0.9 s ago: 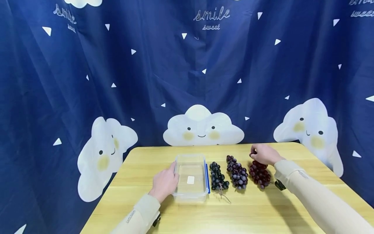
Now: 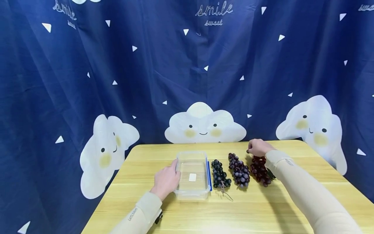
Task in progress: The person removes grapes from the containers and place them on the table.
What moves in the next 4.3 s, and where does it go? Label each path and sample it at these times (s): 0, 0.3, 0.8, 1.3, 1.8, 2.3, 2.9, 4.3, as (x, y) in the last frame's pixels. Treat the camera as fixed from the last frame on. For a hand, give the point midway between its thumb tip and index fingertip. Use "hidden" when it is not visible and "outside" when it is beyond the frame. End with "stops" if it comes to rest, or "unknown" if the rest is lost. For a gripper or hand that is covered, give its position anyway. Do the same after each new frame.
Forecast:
right hand: (249, 153) (246, 152) (246, 152) (248, 154) (251, 153) (251, 156) (252, 165) (255, 165)

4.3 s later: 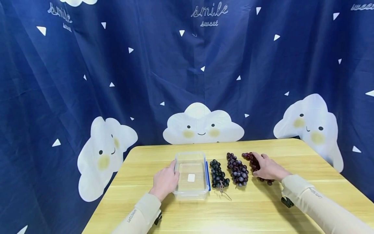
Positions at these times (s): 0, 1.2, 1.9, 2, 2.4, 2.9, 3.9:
clear plastic container with blue clip: (192, 175) (192, 175) (191, 175) (191, 175) (191, 175) (186, 168) (177, 160)
left hand: (175, 165) (175, 165) (176, 165) (175, 166) (175, 164) (172, 160) (165, 151)
right hand: (253, 164) (219, 161) (205, 172) (205, 170) (204, 172) (198, 169) (189, 160)

